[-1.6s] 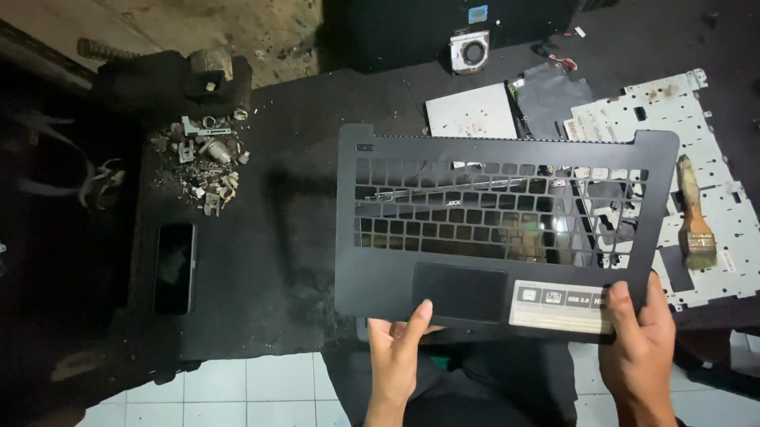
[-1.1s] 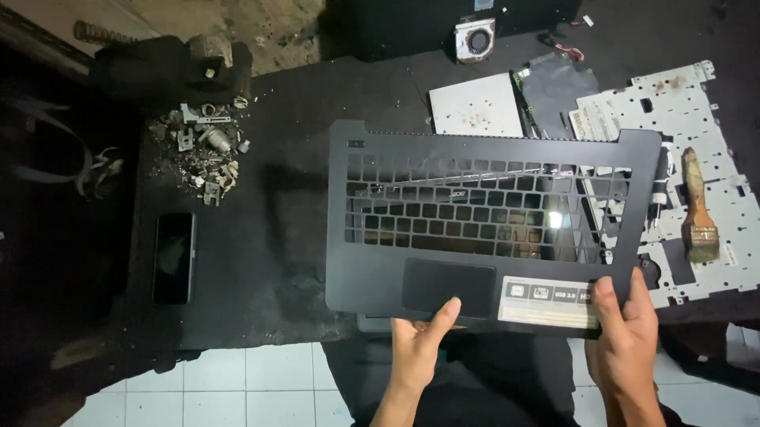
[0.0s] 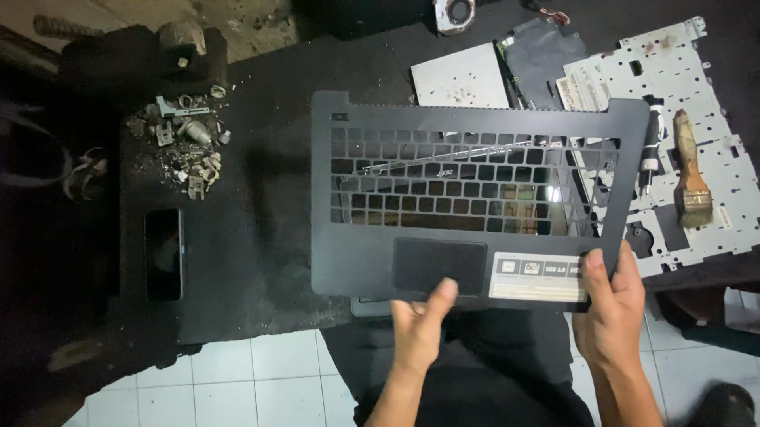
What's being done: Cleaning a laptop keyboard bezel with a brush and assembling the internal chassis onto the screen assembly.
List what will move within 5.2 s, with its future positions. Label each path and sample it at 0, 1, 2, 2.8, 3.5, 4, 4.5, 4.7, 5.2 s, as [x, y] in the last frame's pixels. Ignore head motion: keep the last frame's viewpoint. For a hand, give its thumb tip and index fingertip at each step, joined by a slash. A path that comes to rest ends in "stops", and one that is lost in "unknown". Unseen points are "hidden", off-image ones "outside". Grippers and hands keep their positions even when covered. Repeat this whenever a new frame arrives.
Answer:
black laptop keyboard bezel: [471, 202] [460, 211] [469, 210] [435, 234] [420, 219] [153, 272] [308, 145] [411, 189] [455, 227]
left hand: [447, 283]/[429, 277] [451, 266]/[412, 234] [398, 251]/[374, 223] [360, 289]/[364, 261] [316, 289]/[325, 254] [49, 357]/[43, 322] [302, 313]/[303, 240] [432, 336]/[515, 243] [568, 299]/[615, 265]
right hand: [593, 252]/[591, 239] [571, 277]/[583, 251] [575, 279]/[578, 255] [696, 176]/[726, 171] [698, 167]/[725, 153] [640, 212]/[641, 197] [624, 265]/[615, 259] [632, 263]/[623, 257] [644, 226]/[636, 223]

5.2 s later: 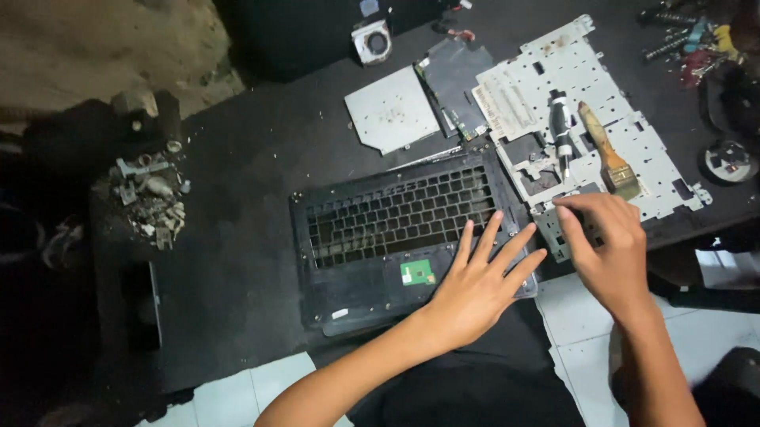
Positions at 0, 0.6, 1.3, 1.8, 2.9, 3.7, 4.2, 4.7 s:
silver metal chassis plate: [576, 142] [576, 142] [576, 142] [576, 142] [576, 137] [598, 126] [534, 159] [391, 268]
black and white screwdriver: [560, 128] [560, 128] [606, 43] [605, 67] stops
wooden-handled brush: [609, 154] [609, 154] [609, 154] [595, 124] [546, 31] stops
left hand: [515, 290]/[545, 251] [508, 309]/[520, 264] [396, 292]/[400, 261] [395, 290]/[399, 260] [396, 288]/[398, 260] [394, 291]/[397, 261] [353, 277]/[369, 254] [273, 300]/[304, 277]
right hand: [562, 212]/[556, 210] [579, 169]/[581, 163] [617, 58]/[636, 64] [599, 128]/[617, 125] [513, 173]/[523, 159] [582, 93]/[606, 121] [549, 158]/[565, 193] [426, 315]/[430, 298]

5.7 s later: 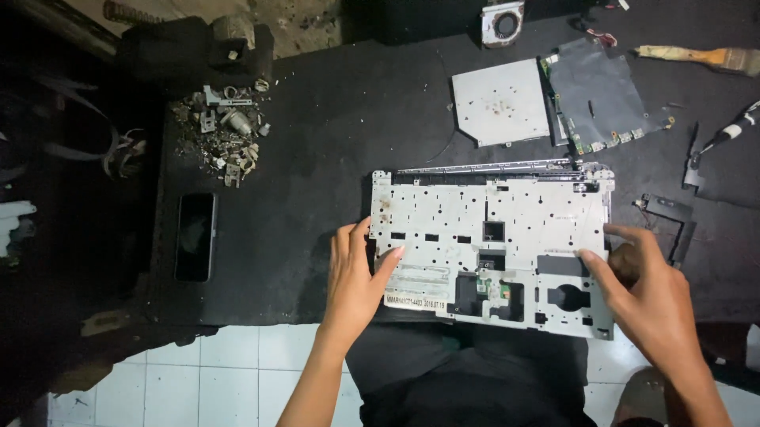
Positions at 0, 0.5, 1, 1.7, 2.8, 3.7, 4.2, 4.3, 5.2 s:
left hand: [398, 253]/[370, 220] [405, 255]/[375, 223] [401, 245]/[370, 213] [370, 213]/[352, 196] [392, 213]/[374, 193] [422, 253]/[395, 197] [419, 245]/[396, 190] [419, 244]/[396, 189] [429, 259]/[412, 210]
right hand: [584, 260]/[606, 232] [581, 254]/[603, 231] [600, 245]/[615, 239] [619, 195]/[629, 189] [594, 201]/[614, 196] [573, 207]/[581, 180] [568, 205]/[578, 175] [567, 207]/[578, 175] [556, 213]/[581, 172]

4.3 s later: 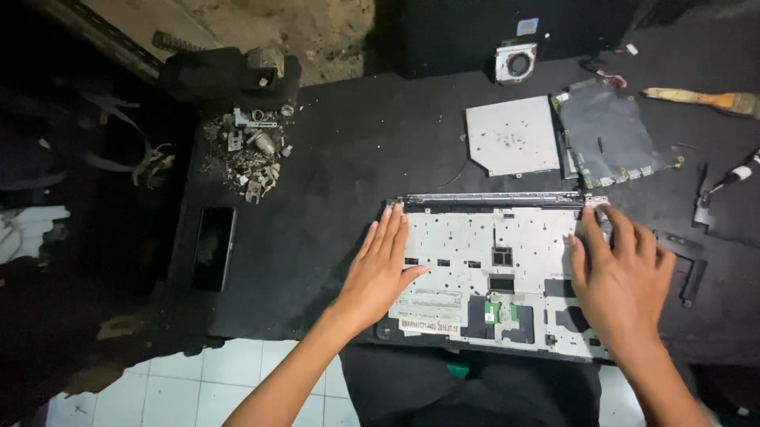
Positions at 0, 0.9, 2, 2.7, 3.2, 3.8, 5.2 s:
left hand: [428, 271]/[407, 216] [437, 287]/[423, 237] [436, 274]/[418, 225] [403, 239]/[390, 198] [403, 237]/[390, 199] [404, 238]/[390, 199] [448, 250]/[441, 199]
right hand: [577, 243]/[588, 212] [566, 249]/[591, 210] [560, 254]/[584, 215] [560, 257]/[585, 215] [561, 256]/[585, 215] [559, 255]/[585, 214] [600, 225]/[612, 196]

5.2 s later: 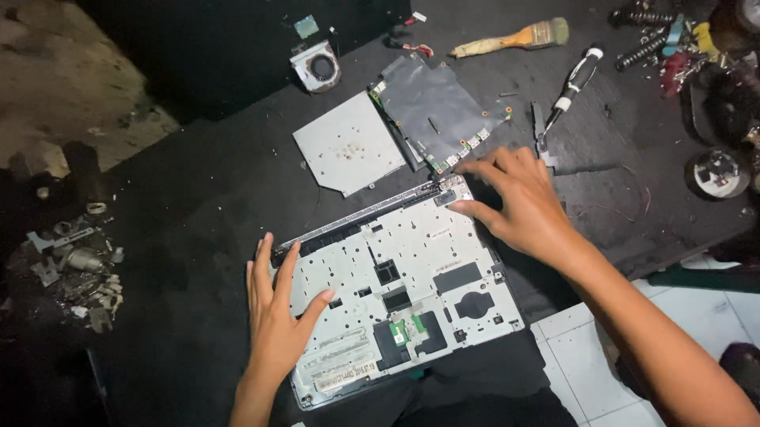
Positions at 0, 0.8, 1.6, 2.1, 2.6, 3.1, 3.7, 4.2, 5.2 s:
black and white screwdriver: [576, 79] [576, 79] [577, 91] [466, 263] [378, 393] [365, 374] [312, 331] [326, 336] [333, 348]
silver screwdriver bit: hidden hidden hidden hidden [427, 374] [425, 349] [504, 136] stops
dark screwdriver bit: [433, 125] [433, 125] [433, 125] [433, 125] [433, 125] [433, 125] [433, 125] [427, 127] [358, 325]
left hand: [331, 291]/[300, 243] [332, 290]/[300, 244] [358, 343]/[350, 302] [363, 374]/[356, 333] [376, 393]/[362, 376] [359, 377]/[358, 365] [311, 357]/[300, 364] [323, 359]/[318, 327] [326, 367]/[325, 344]
right hand: [455, 209]/[457, 172] [454, 208]/[458, 170] [570, 80]/[605, 60] [479, 284]/[455, 245] [437, 402]/[447, 394] [432, 360]/[445, 353] [507, 143]/[524, 135] [425, 134]/[437, 129] [373, 332]/[363, 324]

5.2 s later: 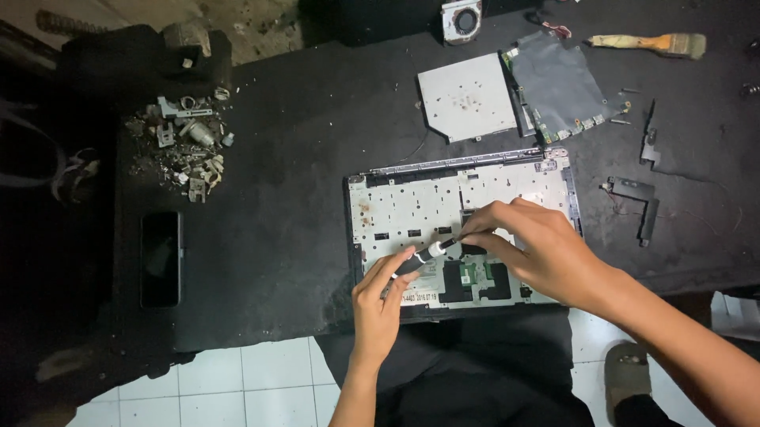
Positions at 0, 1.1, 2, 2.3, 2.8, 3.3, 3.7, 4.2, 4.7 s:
black and white screwdriver: [418, 259] [511, 84] [587, 185] [672, 317] [697, 375] [654, 297] [662, 126] [620, 124] [599, 126]
left hand: [403, 275]/[413, 252] [420, 275]/[418, 256] [433, 276]/[440, 262] [541, 316]/[533, 306] [554, 323]/[554, 316] [529, 293]/[529, 285] [510, 265]/[507, 215] [511, 259]/[508, 212] [510, 259]/[508, 214]
right hand: [473, 244]/[468, 233] [478, 91]/[484, 91] [565, 182]/[548, 185] [644, 316]/[620, 303] [627, 362]/[637, 340] [593, 323]/[708, 283] [617, 138]/[714, 99] [585, 141]/[643, 101] [579, 149]/[622, 102]

